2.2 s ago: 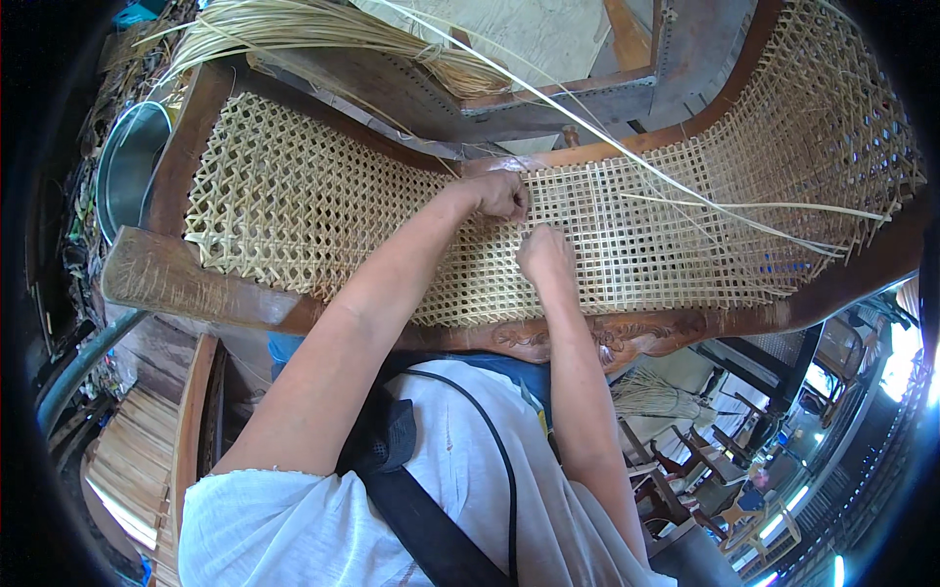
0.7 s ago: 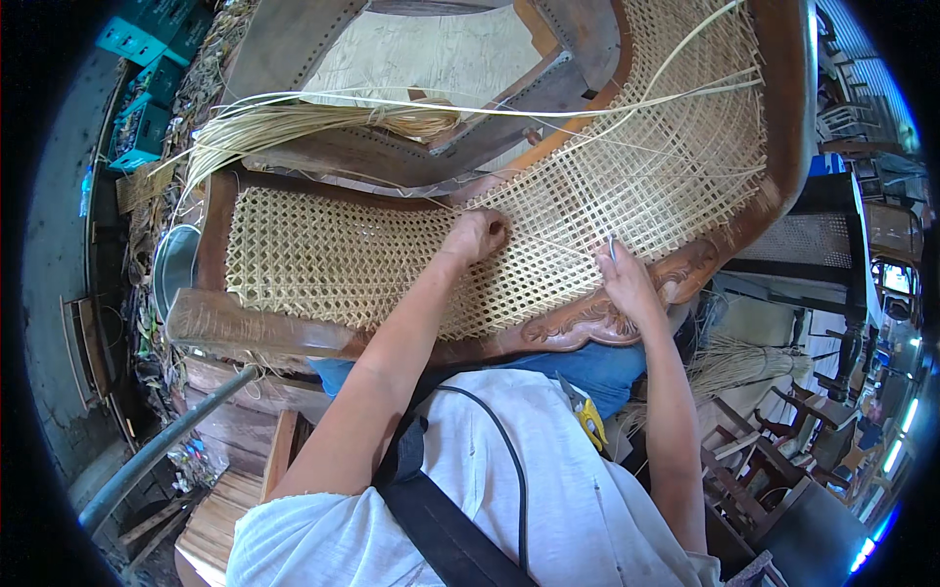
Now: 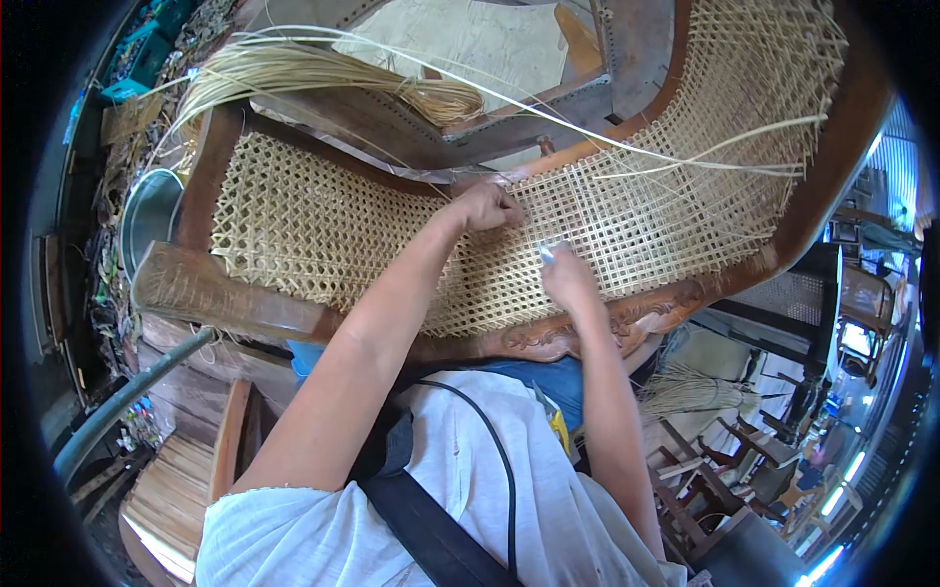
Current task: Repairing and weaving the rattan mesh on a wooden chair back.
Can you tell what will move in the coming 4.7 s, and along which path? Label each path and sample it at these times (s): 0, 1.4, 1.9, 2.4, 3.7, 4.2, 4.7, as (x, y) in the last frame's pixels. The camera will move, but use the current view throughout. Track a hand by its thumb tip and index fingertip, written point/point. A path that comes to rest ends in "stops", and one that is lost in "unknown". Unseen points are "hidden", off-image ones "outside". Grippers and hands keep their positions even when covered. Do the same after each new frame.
small metal weaving pick: (548, 255) (563, 239) (545, 258) (540, 251) (604, 271) (593, 276) (549, 250)
thin rattan strand: (526, 223) (555, 241) (538, 242) (537, 247) (554, 259) (568, 228) (538, 241)
left hand: (523, 219)/(523, 215) (557, 240)/(551, 244) (531, 239)/(532, 240) (528, 248)/(529, 245) (511, 243)/(515, 234) (562, 225)/(563, 227) (533, 237)/(531, 235)
right hand: (550, 268)/(559, 253) (569, 239)/(590, 252) (558, 259)/(560, 259) (550, 252)/(559, 258) (598, 277)/(598, 268) (581, 277)/(600, 267) (556, 263)/(558, 260)

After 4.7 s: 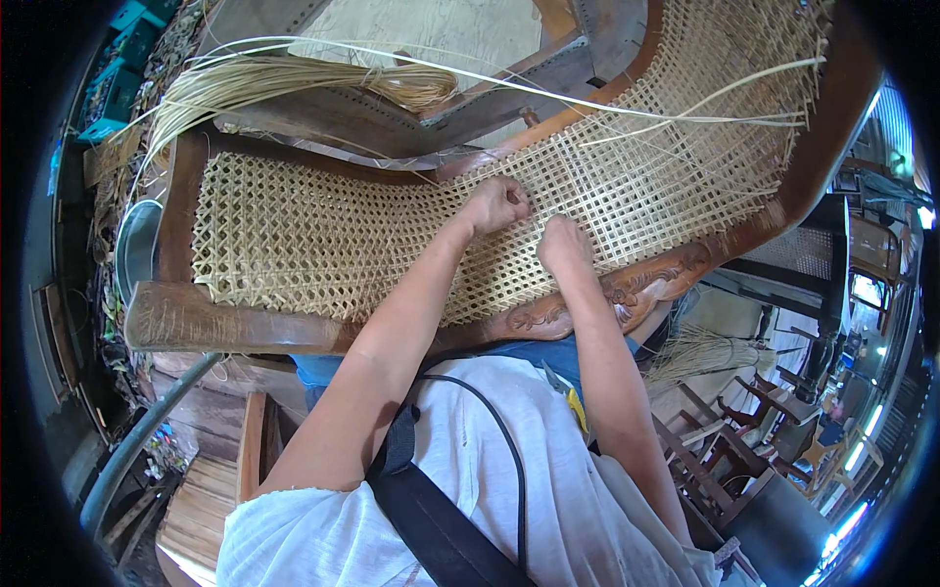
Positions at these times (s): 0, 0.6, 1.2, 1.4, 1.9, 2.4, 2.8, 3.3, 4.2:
small metal weaving pick: (543, 225) (561, 233) (581, 243) (561, 245) (579, 248) (597, 251) (613, 254) (567, 245) hidden
thin rattan strand: (532, 216) (547, 235) (565, 212) (546, 220) (552, 230) (600, 255) (592, 227) (559, 232) (601, 274)
left hand: (526, 213)/(523, 211) (526, 225)/(531, 220) (558, 210)/(559, 210) (537, 217)/(537, 213) (544, 224)/(545, 222) (543, 234)/(545, 228) (582, 224)/(580, 222) (548, 224)/(548, 224) (554, 237)/(554, 234)
right hand: (553, 237)/(554, 233) (562, 240)/(584, 243) (586, 254)/(589, 249) (572, 250)/(574, 250) (563, 243)/(572, 245) (647, 274)/(663, 285) (622, 261)/(630, 272) (577, 253)/(576, 254) (663, 272)/(671, 287)

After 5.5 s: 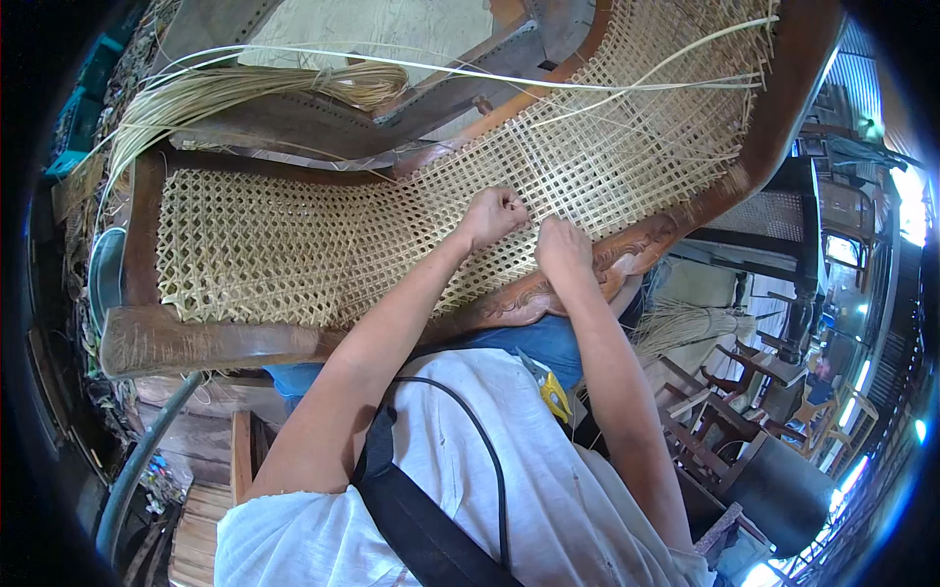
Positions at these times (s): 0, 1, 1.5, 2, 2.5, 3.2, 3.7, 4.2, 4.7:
small metal weaving pick: hidden (570, 273) (543, 231) (596, 243) hidden hidden (574, 249) (564, 240) hidden
thin rattan strand: (530, 222) (555, 246) (540, 228) (582, 241) (543, 226) (572, 238) (558, 235) (554, 233) (579, 243)
left hand: (523, 214)/(521, 218) (531, 230)/(533, 225) (528, 232)/(531, 225) (572, 240)/(575, 238) (537, 220)/(531, 222) (540, 235)/(541, 226) (552, 225)/(551, 230) (548, 229)/(542, 230) (552, 239)/(554, 232)
right hand: (551, 233)/(550, 233) (611, 233)/(599, 225) (555, 237)/(561, 233) (588, 245)/(600, 243) (562, 244)/(563, 237) (606, 250)/(622, 263) (581, 253)/(585, 258) (571, 245)/(574, 247) (604, 251)/(621, 264)

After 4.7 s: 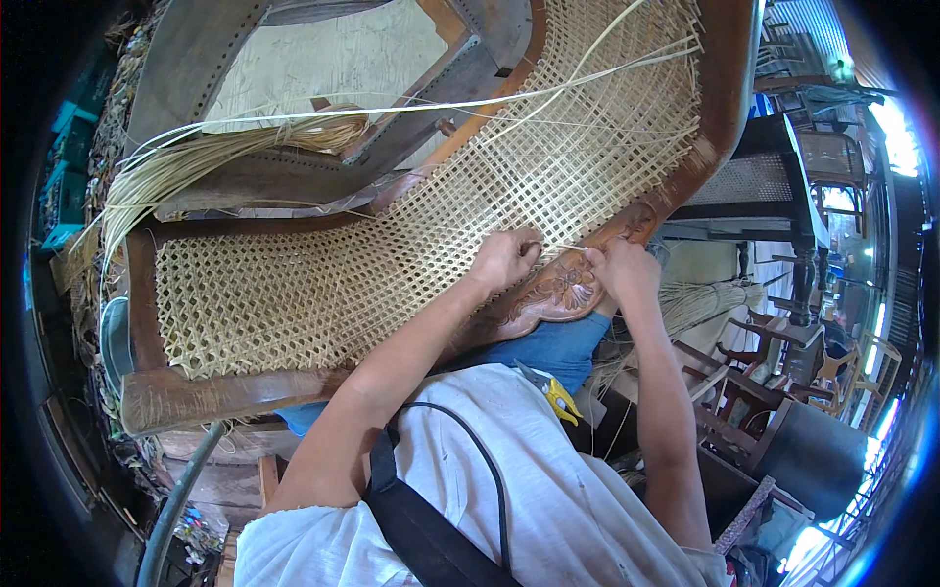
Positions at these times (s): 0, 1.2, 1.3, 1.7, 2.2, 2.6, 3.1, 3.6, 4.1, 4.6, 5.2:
yellow-handled cutting pliers: (560, 399) (560, 399) (560, 399) (560, 399) (551, 388) (577, 344) (569, 305) (575, 310) (571, 364) (553, 368) (419, 282)
small metal weaving pick: hidden hidden hidden (570, 288) (528, 256) (537, 231) (552, 236) (544, 225) (540, 207) (520, 203) (345, 197)
thin rattan strand: (566, 247) (555, 247) (554, 242) (585, 250) (562, 245) (566, 240) (574, 243) (559, 242) hidden hidden hidden
left hand: (537, 247)/(539, 240) (548, 243)/(546, 241) (548, 246)/(547, 240) (565, 293)/(571, 279) (545, 279)/(543, 274) (555, 246)/(553, 233) (565, 249)/(567, 241) (560, 245)/(552, 243) (554, 246)/(550, 245) (545, 236)/(538, 237) (351, 205)/(336, 206)
right hand: (591, 251)/(610, 260) (563, 248)/(577, 254) (563, 242)/(579, 250) (617, 252)/(618, 265) (550, 387)/(560, 345) (555, 336)/(550, 321) (559, 273)/(555, 271) (564, 282)/(564, 265) (551, 352)/(548, 336) (541, 379)/(541, 370) (398, 253)/(394, 260)

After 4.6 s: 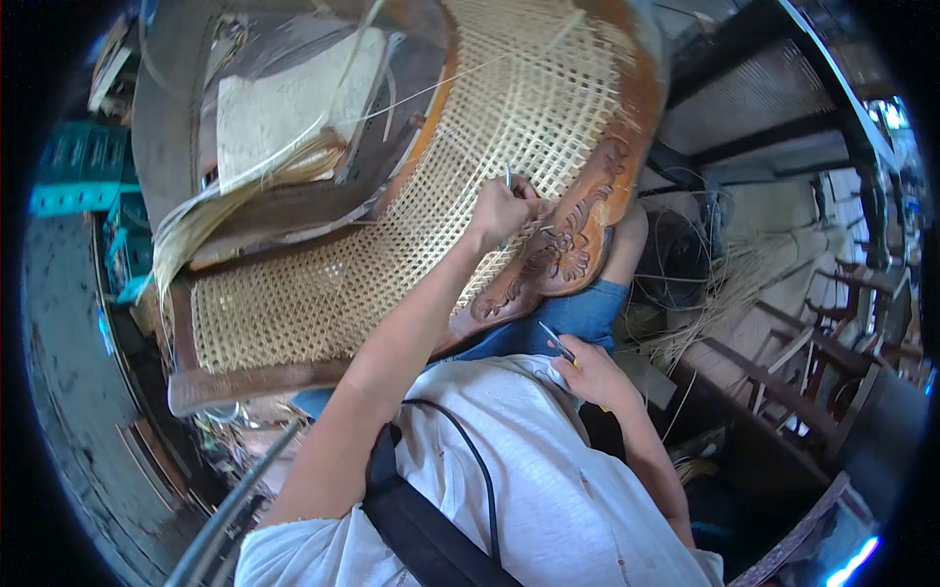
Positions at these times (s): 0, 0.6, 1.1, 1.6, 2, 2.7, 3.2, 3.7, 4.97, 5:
yellow-handled cutting pliers: (564, 351) (409, 272) (393, 254) (414, 275) (525, 377) (476, 360) stops
small metal weaving pick: (508, 178) (360, 205) (374, 205) (360, 204) (365, 195) (362, 192) (367, 193) (384, 181) (444, 209) (443, 209)
thin rattan strand: hidden hidden hidden hidden hidden (385, 203) (389, 205) (390, 193) (413, 195) (412, 197)
left hand: (545, 206)/(535, 209) (365, 211)/(356, 215) (376, 223)/(369, 219) (371, 219)/(362, 217) (373, 205)/(367, 208) (368, 199)/(356, 203) (371, 200)/(363, 200) (388, 200)/(393, 198) (401, 203)/(406, 199) (401, 203)/(407, 198)
right hand: (555, 363)/(560, 353) (401, 249)/(401, 255) (390, 239)/(387, 244) (446, 292)/(454, 275) (550, 349)/(547, 329) (396, 212)/(389, 206) (397, 208)/(400, 206) (402, 196)/(398, 193) (424, 214)/(422, 221) (422, 213)/(420, 219)

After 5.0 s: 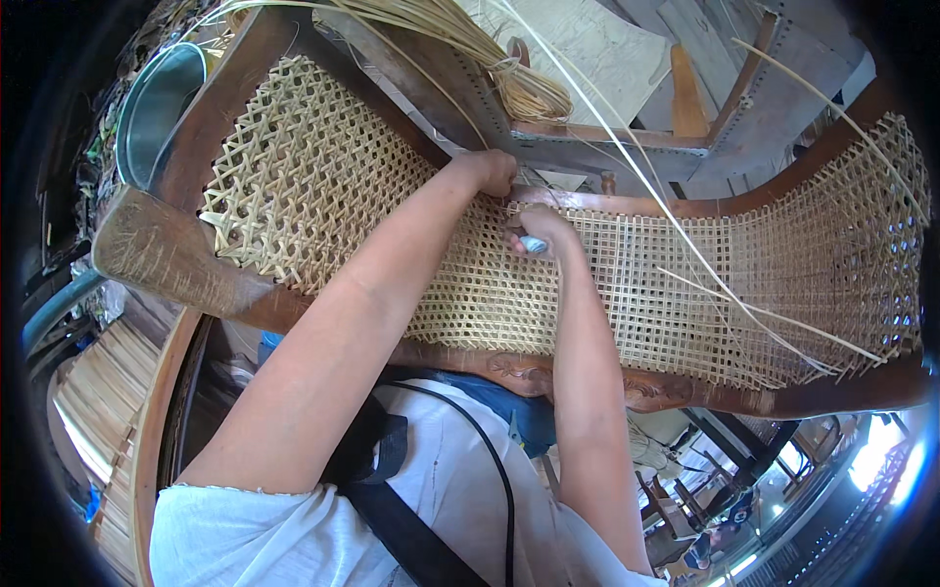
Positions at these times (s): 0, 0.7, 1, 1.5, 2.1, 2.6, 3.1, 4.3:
small metal weaving pick: (532, 244) (528, 236) (537, 261) (505, 207) (570, 226) (517, 225) (514, 222) (593, 261)
thin rattan strand: (513, 194) (514, 189) (504, 187) (505, 186) (553, 196) (519, 190) (517, 192) (552, 246)
left hand: (502, 189)/(504, 186) (495, 195)/(498, 188) (486, 189)/(485, 188) (496, 186)/(490, 177) (537, 205)/(544, 203) (512, 196)/(510, 190) (507, 193)/(507, 190) (521, 219)/(525, 211)
right hand: (512, 224)/(506, 227) (511, 219)/(507, 221) (519, 239)/(515, 245) (502, 216)/(512, 222) (554, 233)/(562, 239) (518, 233)/(530, 227) (519, 238)/(526, 224) (583, 272)/(585, 260)

